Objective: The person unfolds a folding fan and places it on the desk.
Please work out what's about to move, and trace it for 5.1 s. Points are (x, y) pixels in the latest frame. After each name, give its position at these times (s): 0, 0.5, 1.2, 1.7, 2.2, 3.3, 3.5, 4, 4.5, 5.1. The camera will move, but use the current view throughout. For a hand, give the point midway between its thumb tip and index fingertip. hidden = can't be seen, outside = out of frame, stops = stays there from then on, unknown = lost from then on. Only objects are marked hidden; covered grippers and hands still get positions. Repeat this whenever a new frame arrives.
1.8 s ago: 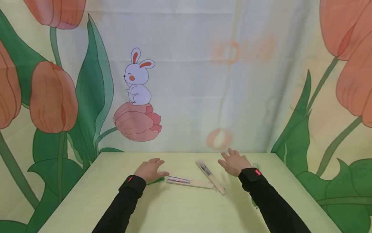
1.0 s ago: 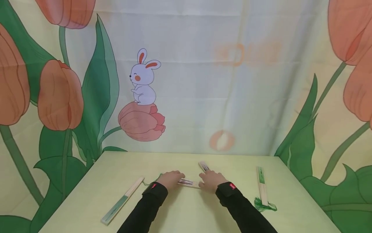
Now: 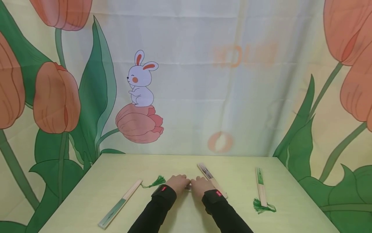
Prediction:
white folding fan with red blossoms: (189, 186) (187, 187) (188, 167) (189, 156) (190, 160) (194, 158) (195, 158) (195, 150) (195, 146) (195, 143)
left hand: (186, 184) (181, 182) (179, 152) (189, 154) (189, 156) (192, 154) (191, 154) (187, 155) (181, 153) (178, 152)
right hand: (194, 184) (195, 189) (187, 172) (186, 158) (188, 159) (194, 155) (195, 155) (203, 151) (208, 151) (214, 150)

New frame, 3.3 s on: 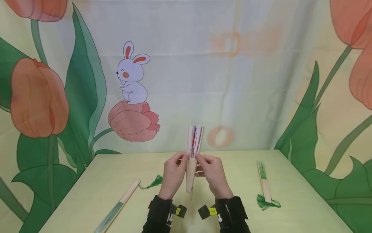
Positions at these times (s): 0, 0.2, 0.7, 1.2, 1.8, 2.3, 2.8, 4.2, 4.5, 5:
white folding fan with red blossoms: (193, 157) (193, 157) (194, 149) (193, 145) (194, 141) (194, 141) (195, 139) (198, 133) (192, 135) (163, 148)
left hand: (190, 153) (189, 153) (185, 155) (179, 152) (175, 152) (176, 151) (175, 150) (176, 146) (166, 146) (126, 152)
right hand: (193, 154) (193, 154) (202, 150) (207, 149) (214, 148) (216, 148) (219, 147) (229, 149) (222, 151) (193, 155)

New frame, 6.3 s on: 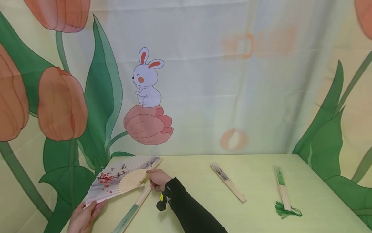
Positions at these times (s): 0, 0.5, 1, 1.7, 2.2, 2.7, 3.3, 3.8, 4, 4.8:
green folding fan with tassel: (133, 209) (133, 209) (133, 209) (137, 205) (143, 208) (148, 206) (157, 199) (181, 174) (186, 162) (203, 156)
left hand: (97, 196) (96, 202) (91, 208) (137, 206) (140, 213) (144, 211) (156, 197) (174, 163) (175, 149) (204, 159)
right hand: (149, 173) (149, 175) (150, 176) (149, 188) (156, 192) (159, 200) (167, 203) (183, 181) (188, 172) (201, 170)

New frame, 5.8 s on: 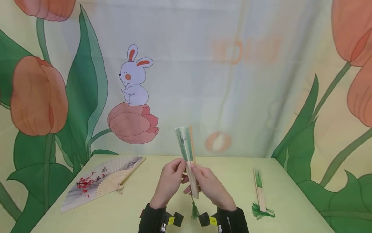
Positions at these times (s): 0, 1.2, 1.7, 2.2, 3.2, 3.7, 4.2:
green folding fan with tassel: (189, 161) (193, 153) (192, 150) (192, 148) (196, 142) (199, 139) (200, 136)
left hand: (188, 160) (189, 158) (187, 159) (182, 158) stops
right hand: (185, 166) (196, 161) (199, 159) (202, 159) (213, 154) (219, 154) (221, 154)

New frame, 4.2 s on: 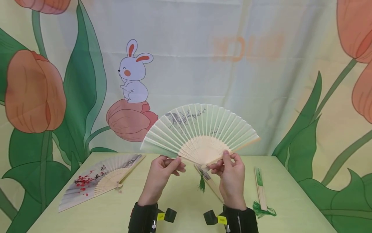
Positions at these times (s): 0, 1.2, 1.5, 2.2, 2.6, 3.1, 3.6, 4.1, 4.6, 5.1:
green folding fan with tassel: (202, 134) (240, 135) (224, 148) (162, 177) (154, 184) stops
white folding fan with ink painting: (210, 182) (210, 182) (210, 182) (210, 182) (210, 182) (210, 182) (210, 182) (210, 182) (220, 187) (225, 186)
left hand: (181, 159) (175, 158) (170, 176) (129, 207) (123, 219) (125, 221) (125, 220) (150, 211) (202, 196) (209, 184)
right hand: (223, 152) (248, 153) (236, 158) (183, 171) (176, 176) (175, 176) (178, 172) (191, 174) (214, 186) (215, 184)

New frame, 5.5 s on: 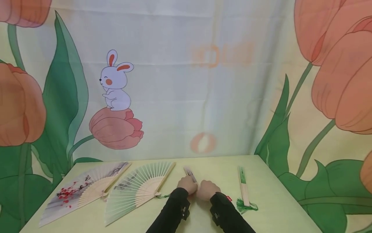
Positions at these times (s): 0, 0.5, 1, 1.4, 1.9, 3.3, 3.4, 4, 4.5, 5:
white folding fan with ink painting: (195, 182) (192, 185) (188, 184) (171, 179) (142, 164) (151, 138) (150, 139) (148, 138) (149, 140) (147, 141)
left hand: (193, 185) (195, 186) (195, 184) (187, 173) (176, 166) (174, 163) stops
right hand: (198, 190) (195, 187) (191, 186) (183, 178) (174, 170) (183, 161) (184, 161) (188, 160) stops

